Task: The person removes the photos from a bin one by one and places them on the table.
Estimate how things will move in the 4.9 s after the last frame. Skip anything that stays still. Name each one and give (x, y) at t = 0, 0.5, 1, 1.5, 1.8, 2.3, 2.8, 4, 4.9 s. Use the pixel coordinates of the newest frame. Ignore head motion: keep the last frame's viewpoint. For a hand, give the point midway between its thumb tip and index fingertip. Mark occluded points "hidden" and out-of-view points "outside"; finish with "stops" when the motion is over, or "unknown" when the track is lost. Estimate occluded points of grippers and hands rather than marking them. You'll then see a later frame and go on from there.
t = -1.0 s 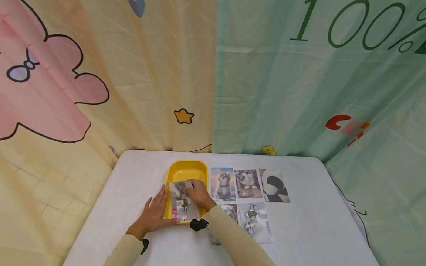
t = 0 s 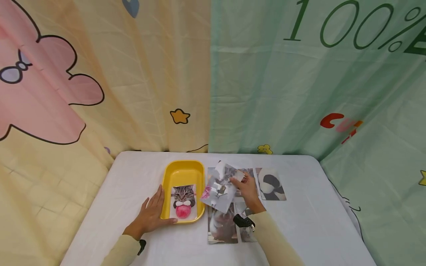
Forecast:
grey cat photo with pink flowers: (220, 189) (274, 213) (285, 227) stops
tabby cat photo with pink ball: (183, 202) (183, 202) (183, 202) (183, 202) (183, 202) (183, 202) (183, 203) (181, 201) (191, 188)
right hand: (231, 177) (278, 198) (285, 213) (287, 206) (256, 192) (193, 187) (178, 185) (179, 184) (196, 177)

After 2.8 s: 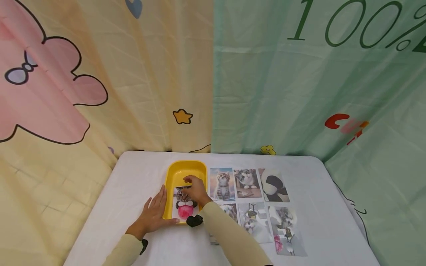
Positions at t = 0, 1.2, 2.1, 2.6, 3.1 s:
tabby cat photo with pink ball: (185, 203) (183, 202) (194, 189) (232, 191) (283, 205)
right hand: (180, 186) (182, 184) (199, 177) (238, 177) (289, 191)

